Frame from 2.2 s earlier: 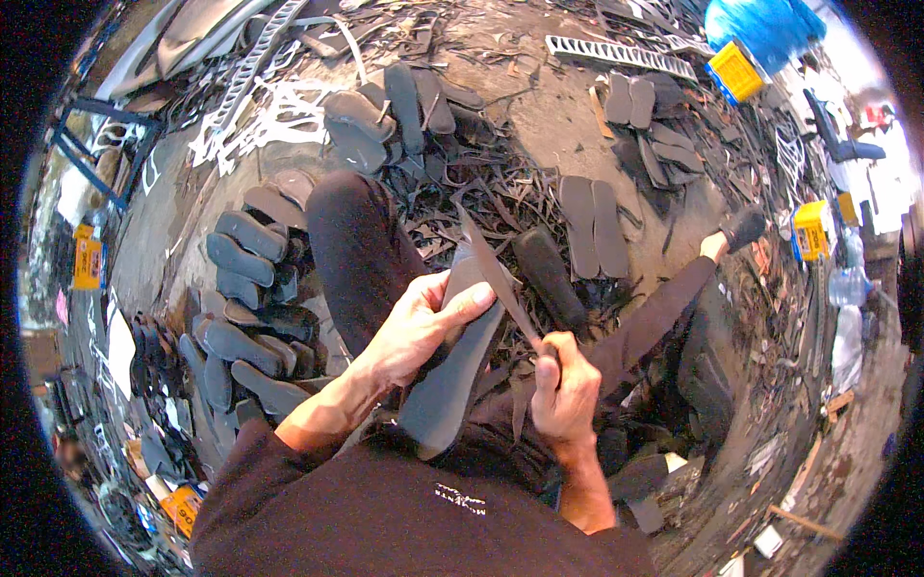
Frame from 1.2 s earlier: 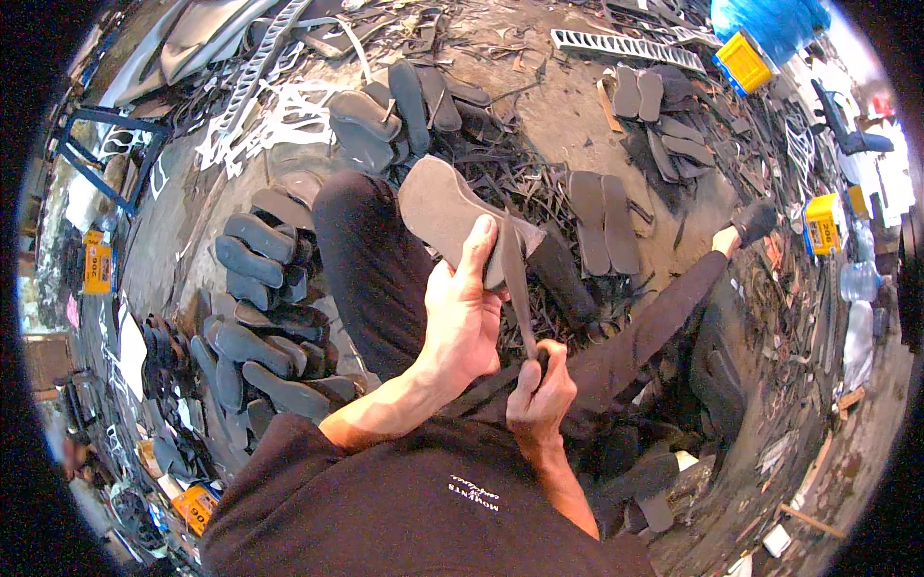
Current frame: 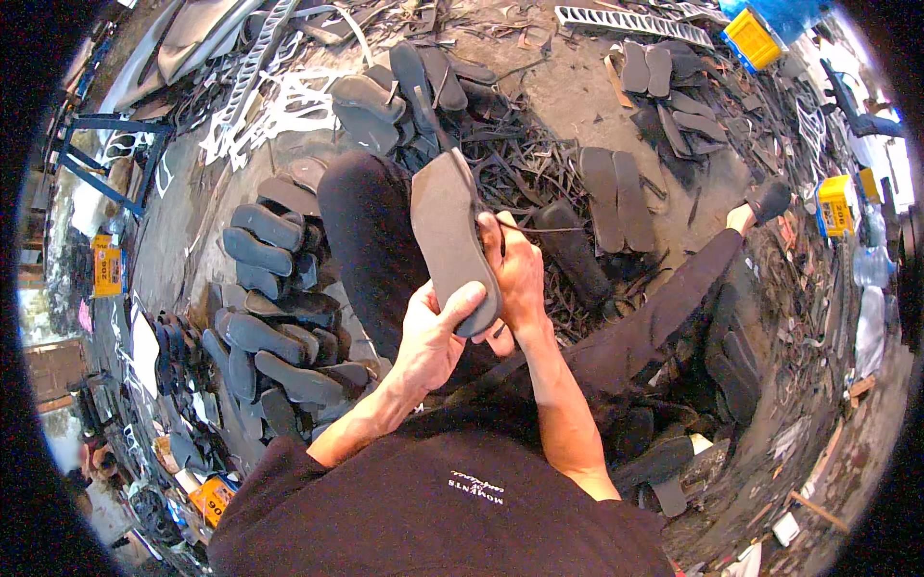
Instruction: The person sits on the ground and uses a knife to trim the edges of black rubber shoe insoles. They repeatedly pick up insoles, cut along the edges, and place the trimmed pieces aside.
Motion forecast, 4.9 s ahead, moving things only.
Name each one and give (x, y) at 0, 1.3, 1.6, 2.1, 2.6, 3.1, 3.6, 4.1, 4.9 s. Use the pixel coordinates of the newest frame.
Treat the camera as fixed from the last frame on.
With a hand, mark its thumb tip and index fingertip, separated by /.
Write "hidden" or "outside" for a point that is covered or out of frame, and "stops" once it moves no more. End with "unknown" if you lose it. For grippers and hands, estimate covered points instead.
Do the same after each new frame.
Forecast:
long knife: (455, 166) (561, 291) (503, 258) (520, 247) (473, 220) (579, 202) (587, 169) (566, 223) (630, 208)
black rubber insole: (453, 242) (462, 303) (475, 392) (439, 203) (437, 218) (517, 304) (523, 231) (266, 441) (277, 360)
black rubber insole: (573, 252) (573, 252) (573, 252) (573, 252) (573, 252) (573, 252) (564, 245) (558, 240) (541, 242)
left hand: (482, 301)/(484, 285) (498, 300)/(492, 282) (525, 389)/(520, 364) (468, 223)/(463, 217) (461, 250)/(464, 249) (491, 257)/(501, 214) (506, 278)/(516, 277) (391, 242)/(395, 222) (547, 254)/(544, 253)
right hand: (490, 217)/(491, 238) (588, 322)/(576, 346) (557, 305)/(550, 333) (553, 303)/(538, 323) (504, 272)/(504, 289) (537, 269)/(533, 264) (556, 219)/(551, 223) (560, 275)/(587, 239) (589, 267)/(583, 263)

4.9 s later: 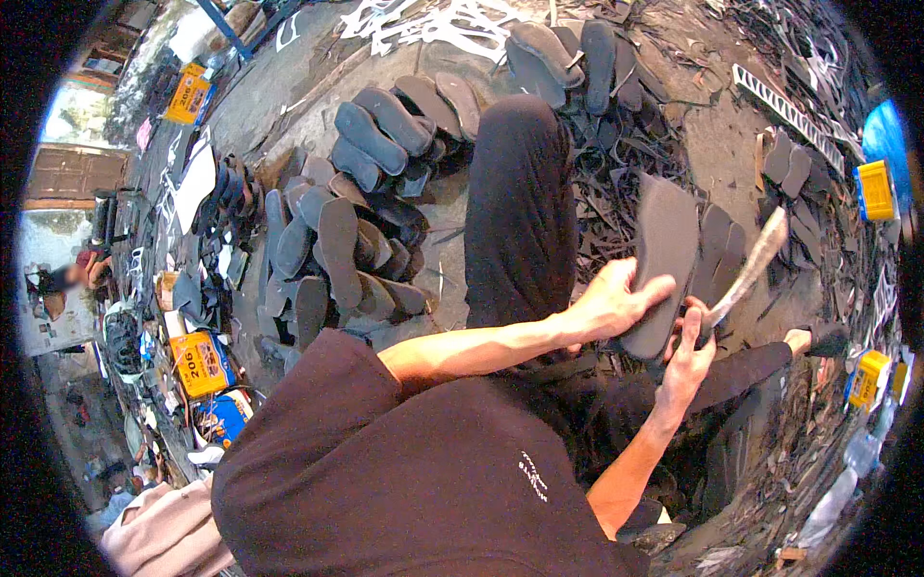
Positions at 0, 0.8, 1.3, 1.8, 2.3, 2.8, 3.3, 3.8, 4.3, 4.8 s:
long knife: (742, 278) (666, 245) (697, 239) (689, 254) (666, 268) (685, 256) (625, 262) (606, 169) (625, 242) (644, 293)
black rubber insole: (660, 267) (643, 248) (618, 290) (610, 321) (587, 315) (586, 154) (594, 183) (575, 202) (577, 301) (581, 335)
left hand: (668, 282)/(656, 278) (652, 259)/(652, 262) (643, 254)/(637, 251) (678, 273)/(661, 269) (641, 345)/(629, 317) (621, 204)/(602, 191) (607, 232)/(595, 227) (570, 251)/(568, 246) (591, 226)/(600, 239) (642, 278)/(634, 292)
right hand: (687, 310)/(681, 303) (666, 285)/(658, 291) (637, 298)/(649, 286) (676, 323)/(651, 334) (671, 348)/(640, 368) (678, 326)/(641, 338) (622, 329)/(608, 342) (614, 202)/(597, 212) (584, 327)/(594, 309) (641, 361)/(633, 358)

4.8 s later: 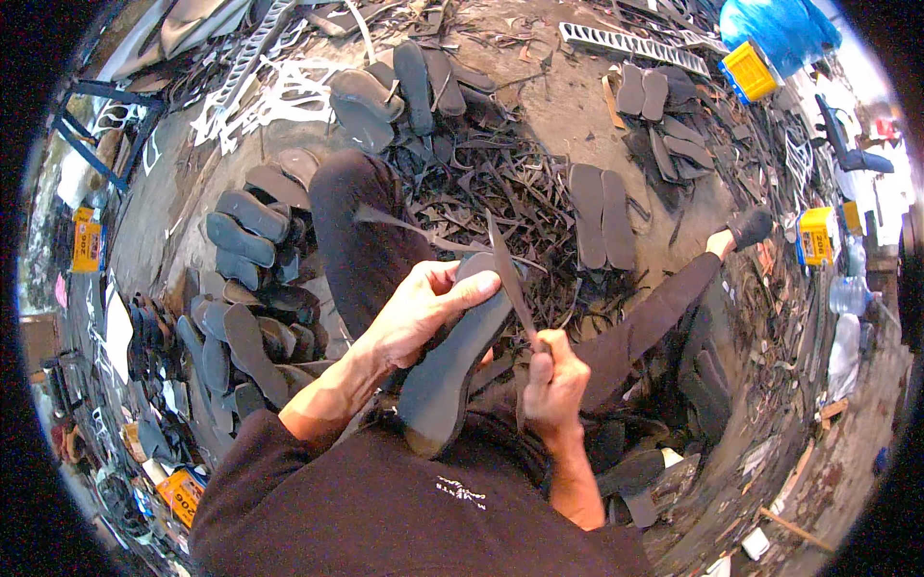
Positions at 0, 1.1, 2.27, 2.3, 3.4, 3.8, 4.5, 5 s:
long knife: (514, 286) (634, 237) (550, 239) (555, 240) (603, 258) (600, 239) (597, 218) (674, 202)
black rubber insole: (456, 353) (470, 200) (430, 233) (439, 219) (241, 320) (233, 200) (252, 191) (252, 191)
black rubber insole: (616, 219) (616, 219) (616, 219) (616, 219) (616, 219) (616, 219) (616, 219) (627, 202)
left hand: (488, 279)/(495, 293) (507, 238)/(499, 221) (452, 283)/(435, 263) (459, 291)/(437, 266) (237, 312)/(234, 310) (226, 196)/(221, 202) (526, 263)/(530, 259) (529, 277)/(533, 250)
right hand: (535, 350)/(535, 348) (543, 283)/(546, 283) (499, 296)/(488, 292) (505, 297)/(494, 288) (583, 297)/(571, 300) (583, 261)/(592, 261) (590, 252)/(618, 246) (643, 245)/(650, 243)

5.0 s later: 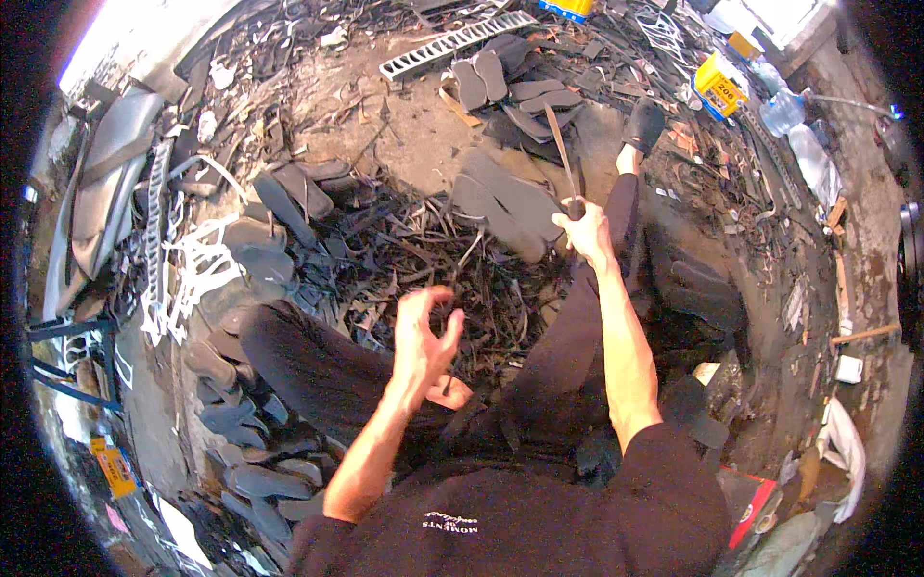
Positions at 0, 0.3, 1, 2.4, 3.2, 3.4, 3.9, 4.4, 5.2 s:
long knife: (563, 162) (551, 175) (462, 358) hidden (454, 349) (455, 351) (419, 299) (387, 315) (346, 287)
black rubber insole: (498, 213) (512, 251) (342, 297) (339, 329) (393, 368) (394, 376) (441, 440) (316, 302) (323, 326)
black rubber insole: (520, 190) (542, 262) (381, 249) (392, 284) (451, 296) stops
left hand: (461, 314)/(449, 290) (472, 288)/(457, 263) (346, 294)/(351, 297) (351, 346)/(353, 335) (387, 335)/(386, 331) (392, 342)/(389, 336) (458, 410)/(447, 394) (344, 326)/(345, 316) (349, 369)/(355, 373)
right hand: (557, 219)/(564, 212) (569, 202)/(578, 179) (488, 407)/(495, 394) (388, 270)/(375, 276) (486, 381)/(495, 367) (495, 387)/(504, 377) (470, 358)/(479, 355) (446, 365)/(450, 363) (405, 352)/(417, 361)

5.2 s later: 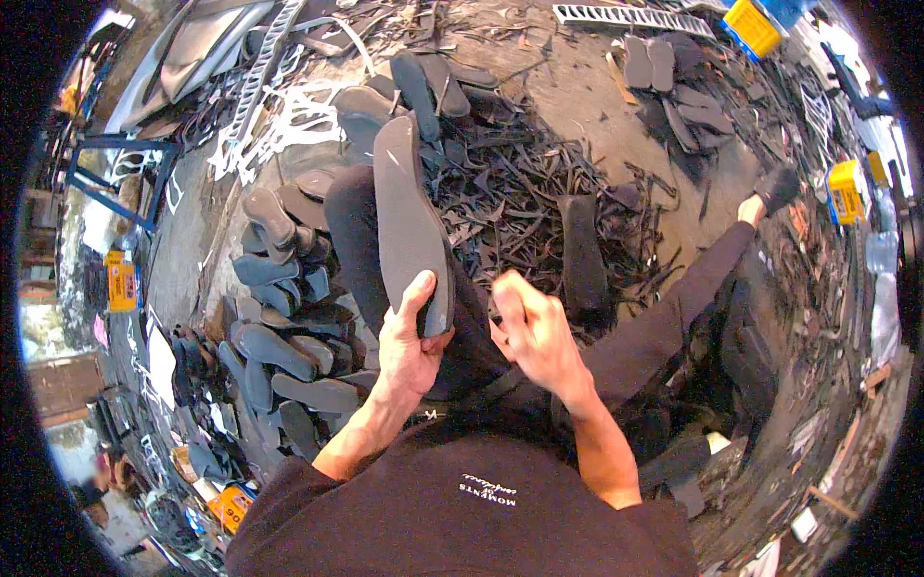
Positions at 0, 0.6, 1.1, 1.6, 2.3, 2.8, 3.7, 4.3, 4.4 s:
long knife: (460, 194) (437, 163) (495, 290) (498, 245) (582, 228) (520, 269) (602, 178) (574, 231) (579, 235)
black rubber insole: (410, 224) (423, 229) (454, 329) (471, 345) (433, 188) (455, 214) (515, 242) (377, 105) (377, 105)
left hand: (427, 278)/(428, 284) (436, 279)/(439, 306) (439, 230)/(463, 247) (500, 271)/(511, 283) (487, 218)/(487, 211) (473, 247)/(492, 233) (525, 317)/(505, 282) (442, 135)/(445, 150) (458, 144)/(457, 156)
right hand: (496, 285)/(497, 298) (466, 192)/(470, 206) (530, 339)/(516, 333) (570, 313)/(576, 319) (595, 276)/(571, 295) (537, 334)/(544, 326) (557, 240)/(553, 242) (560, 286)/(597, 250) (563, 289)/(600, 255)

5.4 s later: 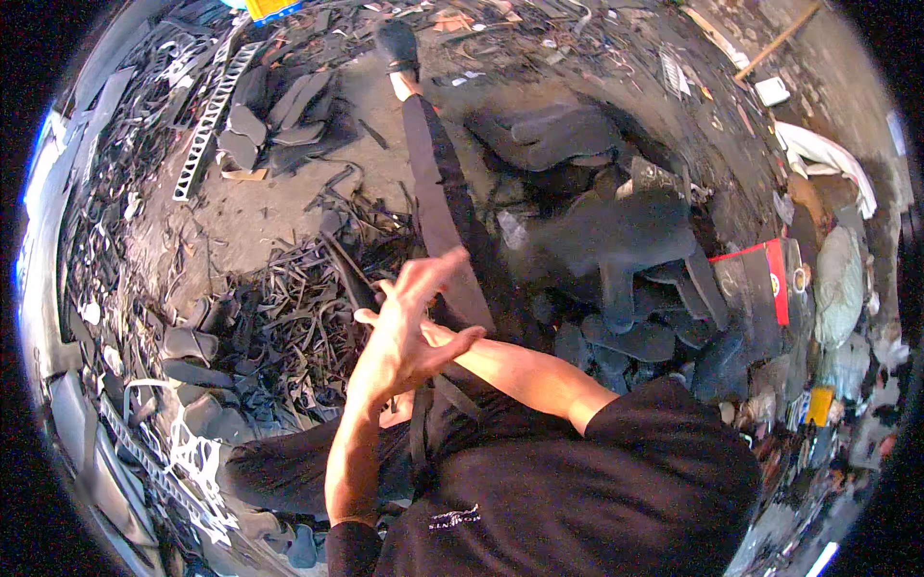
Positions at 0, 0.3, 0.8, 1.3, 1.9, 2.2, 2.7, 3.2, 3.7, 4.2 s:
long knife: (354, 274) (354, 260) (354, 351) (364, 265) (305, 290) (291, 312) (362, 372) (271, 376) (310, 335) (316, 391)
black rubber insole: (349, 274) (328, 300) (251, 397) (242, 411) (275, 424) (266, 424) (278, 494) (290, 482) (221, 453) (214, 476)
left hand: (474, 335)/(464, 258) (334, 317)/(323, 313) (287, 369)/(296, 362) (289, 374)/(284, 370) (341, 383)/(341, 367) (333, 398)/(327, 387) (289, 402)/(314, 392) (352, 388)/(364, 373) (269, 407)/(270, 398) (272, 426)/(280, 408)
right hand: (363, 308)/(375, 286) (378, 290)/(360, 303) (393, 359)/(408, 361) (411, 322)/(418, 327) (325, 300)/(351, 308) (352, 387)/(341, 359) (406, 384)/(417, 370) (314, 346)/(367, 342) (345, 374)/(356, 372) (366, 403)/(374, 384)

